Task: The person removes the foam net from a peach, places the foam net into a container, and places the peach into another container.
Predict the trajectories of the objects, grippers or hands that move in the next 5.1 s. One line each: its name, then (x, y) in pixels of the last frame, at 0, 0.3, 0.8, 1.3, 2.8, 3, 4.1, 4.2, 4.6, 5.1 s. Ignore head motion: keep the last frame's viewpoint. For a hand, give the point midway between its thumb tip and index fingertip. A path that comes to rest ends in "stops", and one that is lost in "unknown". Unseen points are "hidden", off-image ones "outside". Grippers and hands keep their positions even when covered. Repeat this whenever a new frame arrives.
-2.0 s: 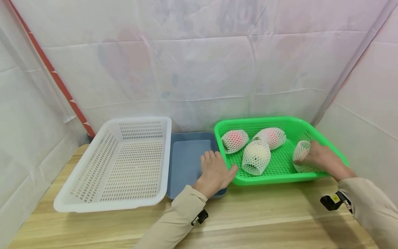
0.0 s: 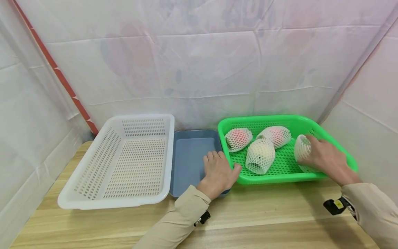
yellow-pink peach: (307, 151) (305, 150) (303, 148) (297, 147) (219, 224) (228, 221) (232, 213) (233, 213) (233, 202) (227, 198)
white foam net: (304, 151) (302, 149) (300, 148) (293, 146) (215, 225) (226, 222) (231, 213) (232, 214) (230, 202) (223, 200)
left hand: (236, 166) (236, 165) (236, 165) (235, 163) (196, 204) (191, 208) (209, 211) (211, 211) (217, 205) (214, 212)
right hand: (312, 148) (309, 146) (307, 145) (300, 144) (219, 231) (223, 226) (239, 216) (239, 217) (244, 205) (237, 199)

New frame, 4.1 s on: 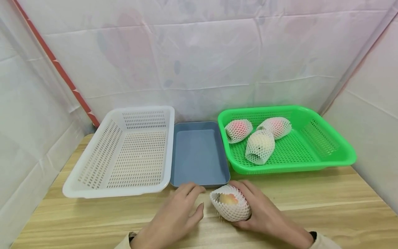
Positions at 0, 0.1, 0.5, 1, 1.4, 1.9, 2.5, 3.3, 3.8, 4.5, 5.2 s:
yellow-pink peach: (232, 203) (233, 202) (232, 192) (226, 188) (216, 187) (214, 189) (211, 197) (210, 201) (209, 197) (206, 190) (200, 186)
white foam net: (231, 203) (232, 203) (230, 192) (223, 190) (213, 189) (212, 191) (210, 200) (210, 204) (209, 201) (208, 193) (203, 189)
left hand: (210, 200) (211, 201) (217, 195) (214, 201) (208, 198) (215, 196) (218, 203) (216, 208) (216, 204) (211, 200) (207, 194)
right hand: (238, 205) (238, 207) (243, 195) (236, 189) (224, 190) (220, 193) (219, 202) (214, 205) (219, 199) (222, 193) (225, 185)

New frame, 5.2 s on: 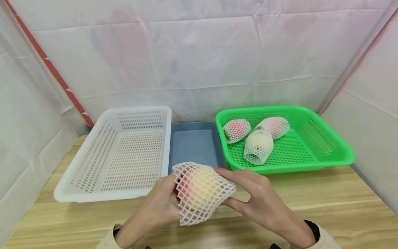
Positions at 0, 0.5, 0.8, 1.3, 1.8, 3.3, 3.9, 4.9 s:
yellow-pink peach: (198, 188) (198, 188) (198, 189) (196, 190) (196, 189) (193, 187) (191, 186) (186, 185)
white foam net: (201, 192) (203, 191) (204, 192) (207, 192) (209, 190) (212, 187) (213, 185) (216, 182)
left hand: (205, 196) (203, 196) (202, 200) (203, 199) (200, 198) (195, 195) (191, 191) (189, 187)
right hand: (224, 188) (230, 187) (233, 189) (242, 189) (239, 186) (240, 187) (240, 186) (242, 184)

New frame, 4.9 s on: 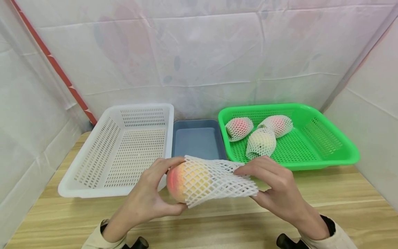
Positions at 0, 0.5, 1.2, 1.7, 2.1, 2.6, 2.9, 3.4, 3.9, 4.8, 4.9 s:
yellow-pink peach: (188, 183) (186, 180) (180, 176) (177, 173) (175, 170) (170, 167) stops
white foam net: (218, 181) (219, 178) (221, 173) (222, 171) (223, 168) (222, 164) (220, 164) (218, 164) (209, 168) (203, 172) (203, 172)
left hand: (191, 185) (191, 183) (186, 178) (183, 176) (180, 174) (175, 171) stops
right hand: (244, 183) (245, 181) (246, 178) (247, 174) (248, 172) (247, 169) (247, 168) (243, 169) (238, 171) (225, 179) (224, 179)

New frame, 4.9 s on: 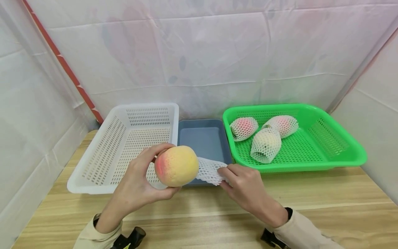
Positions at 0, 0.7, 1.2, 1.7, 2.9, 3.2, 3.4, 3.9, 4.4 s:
white foam net: (208, 171) (207, 168) (205, 165) (205, 163) (204, 167) (202, 168) (202, 168) (200, 164) (198, 164)
right hand: (229, 178) (227, 176) (225, 173) (226, 172) (209, 180) (213, 180) (214, 176) (214, 173) (209, 170)

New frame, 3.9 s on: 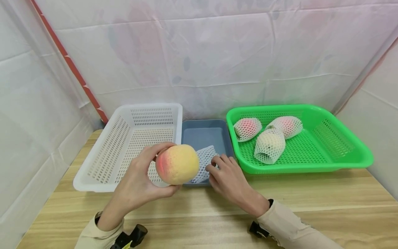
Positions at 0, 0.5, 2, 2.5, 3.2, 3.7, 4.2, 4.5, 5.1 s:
yellow-pink peach: (177, 165) (175, 164) (148, 152) (144, 152) (137, 152) (130, 155) (132, 167) stops
white foam net: (203, 164) (202, 164) (212, 161) stops
left hand: (181, 169) (179, 168) (152, 156) (147, 156) (141, 155) (133, 159) (134, 171) stops
right hand: (217, 173) (212, 170) (182, 163) stops

